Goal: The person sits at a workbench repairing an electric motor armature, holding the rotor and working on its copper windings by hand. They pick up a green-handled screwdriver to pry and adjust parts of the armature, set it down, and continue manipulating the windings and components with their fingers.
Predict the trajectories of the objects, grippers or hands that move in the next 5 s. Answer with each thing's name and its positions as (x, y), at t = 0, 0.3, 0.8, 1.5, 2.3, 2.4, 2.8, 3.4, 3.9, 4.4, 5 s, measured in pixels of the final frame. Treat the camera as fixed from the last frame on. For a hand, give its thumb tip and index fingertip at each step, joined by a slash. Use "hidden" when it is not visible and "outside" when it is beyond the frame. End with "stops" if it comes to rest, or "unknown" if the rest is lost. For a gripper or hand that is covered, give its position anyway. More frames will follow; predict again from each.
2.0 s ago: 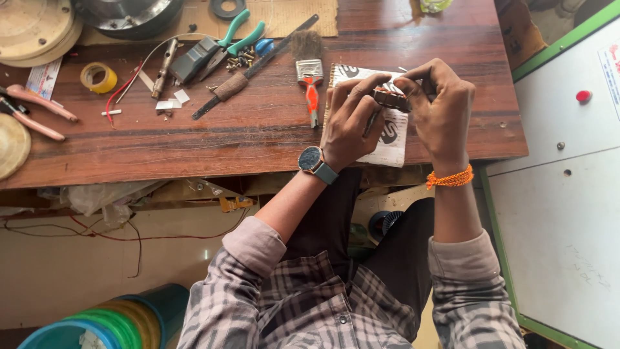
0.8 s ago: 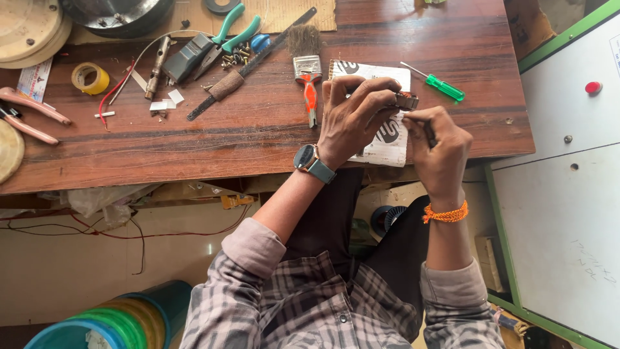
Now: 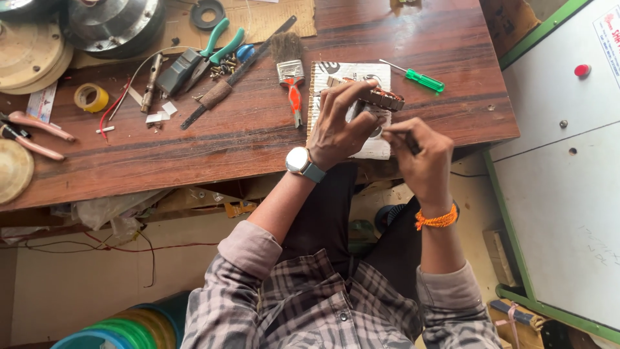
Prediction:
motor armature with copper windings: (380, 98) (364, 93) (365, 91) (382, 99) (382, 99) (378, 95) (367, 93) (381, 95) (380, 97) (387, 101) (370, 91)
left hand: (382, 121)/(367, 121) (372, 107)/(358, 111) (369, 102)/(359, 101) (384, 110)/(381, 85) (382, 120)/(370, 119) (376, 115)/(363, 114) (368, 106)/(360, 105) (382, 112)/(372, 84) (380, 109)/(371, 93) (384, 121)/(371, 125) (370, 107)/(361, 107)
right hand: (385, 131)/(388, 129) (378, 80)/(386, 83) (364, 67)/(372, 66) (394, 108)/(401, 107) (395, 124)/(402, 126) (395, 111)/(404, 111) (367, 74)/(378, 75) (395, 71)/(398, 70) (387, 122)/(395, 121) (383, 136)/(388, 134) (367, 71)/(380, 70)

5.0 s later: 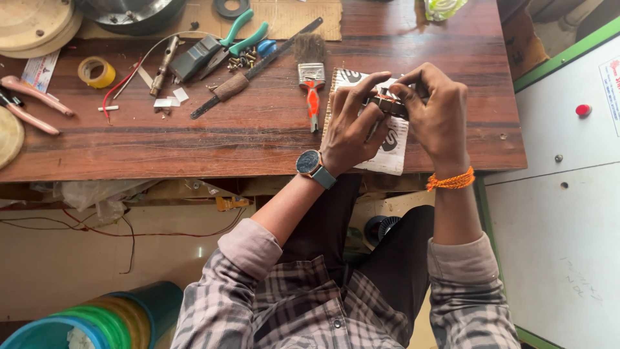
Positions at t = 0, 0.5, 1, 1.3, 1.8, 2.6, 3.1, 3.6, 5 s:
motor armature with copper windings: (388, 105) (401, 113) (401, 113) (401, 114) (394, 110) (405, 114) stops
left hand: (386, 120)/(378, 119) (401, 128)/(393, 108) (400, 126)/(392, 112) (399, 134)/(415, 129) (388, 129)/(378, 128) (405, 132)/(398, 108) (403, 128)/(400, 113) (392, 130)/(379, 134) (403, 124)/(393, 108)
right hand: (389, 84)/(402, 85) (420, 123)/(426, 121) (411, 131)/(416, 129) (389, 145)/(395, 140) (411, 121)/(416, 121) (429, 98)/(434, 99) (401, 141)/(407, 140) (416, 132)/(422, 133) (415, 134)/(421, 132)

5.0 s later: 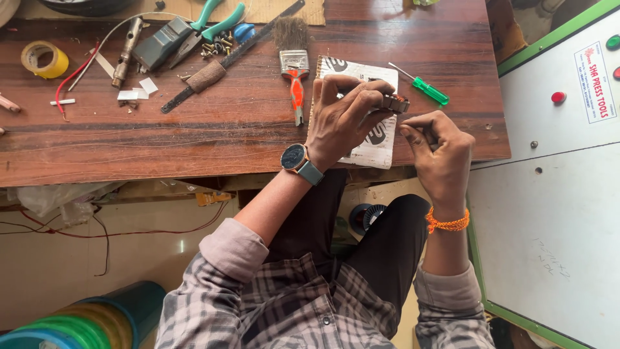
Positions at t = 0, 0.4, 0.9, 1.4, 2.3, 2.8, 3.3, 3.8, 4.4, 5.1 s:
left hand: (391, 115)/(381, 99) (388, 121)/(390, 105) (379, 121)/(370, 120) (375, 113)/(367, 111) (386, 112)/(405, 101) (385, 116)/(385, 112) (382, 111)/(381, 106) (401, 122)/(403, 85) (397, 123)/(397, 102) (380, 116)/(373, 115)
right hand: (403, 126)/(409, 124) (374, 134)/(380, 133) (403, 118)/(410, 118) (384, 78)/(395, 79) (405, 123)/(413, 123) (392, 150)/(398, 150) (401, 84)/(411, 90) (408, 80)/(410, 79) (389, 130)/(396, 130) (405, 96)/(413, 101)

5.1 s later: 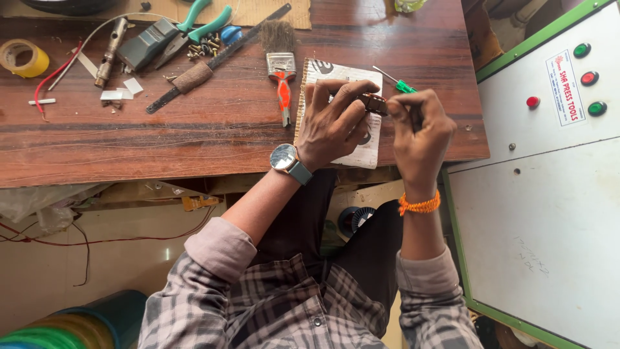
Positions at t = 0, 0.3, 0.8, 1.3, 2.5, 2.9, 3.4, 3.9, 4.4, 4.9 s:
left hand: (365, 118)/(358, 117) (365, 114)/(358, 111) (383, 118)/(381, 91) (380, 118)/(378, 98) (367, 113)/(361, 108) (372, 113)/(368, 105) (380, 118)/(379, 92) (379, 126)/(382, 104) (367, 124)/(357, 119) (356, 110)/(349, 106)
right hand: (389, 98)/(397, 102) (370, 79)/(382, 82) (403, 95)/(409, 97) (385, 125)/(392, 125) (369, 89)/(380, 88) (378, 76)/(387, 78) (392, 96)/(401, 98) (363, 138)/(370, 135) (385, 131)/(391, 129) (365, 79)/(375, 80)

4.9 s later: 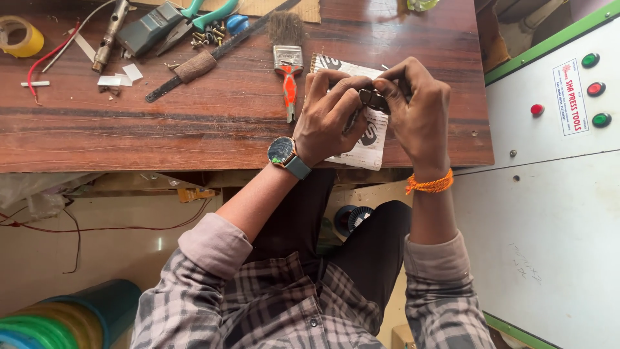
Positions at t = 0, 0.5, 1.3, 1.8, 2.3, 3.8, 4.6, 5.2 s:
motor armature with copper windings: (373, 99) (384, 105) stops
left hand: (362, 110)/(356, 105) (386, 121)/(389, 90) (382, 128)/(387, 123) (369, 118)/(358, 115) (374, 116)/(382, 95) (374, 116)/(366, 112) (381, 115)/(372, 108) (387, 126)/(383, 85)
right hand: (373, 78)/(383, 79) (411, 93)/(421, 98) (369, 146)/(374, 147) (391, 121)/(397, 123) (391, 77)/(395, 79) (388, 89)/(398, 94) (398, 80)/(409, 87) (407, 88)/(413, 89)

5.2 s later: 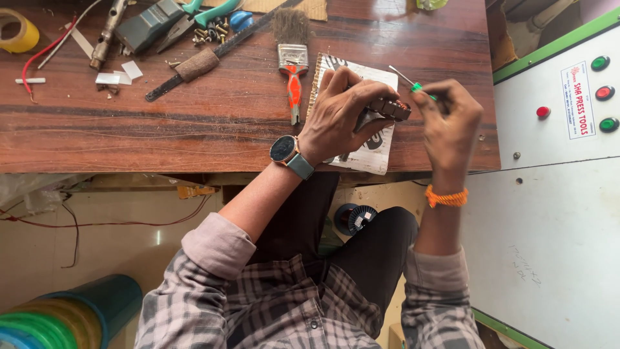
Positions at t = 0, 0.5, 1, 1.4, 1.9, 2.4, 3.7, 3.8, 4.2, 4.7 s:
left hand: (393, 129)/(391, 88) (390, 128)/(406, 124) (384, 121)/(370, 119) (386, 117)/(375, 110) (396, 125)/(394, 96) (389, 121)/(404, 114) (396, 119)/(390, 102) (394, 120)/(395, 95) (395, 121)/(396, 81) (393, 115)/(402, 79)
right hand: (415, 90)/(420, 91) (385, 136)/(392, 138) (400, 122)/(409, 124) (391, 82)/(402, 84) (419, 107)/(425, 109) (391, 132)/(397, 130) (402, 79)/(408, 84) (397, 79)/(404, 82) (414, 107)/(426, 108) (407, 83)/(422, 88)

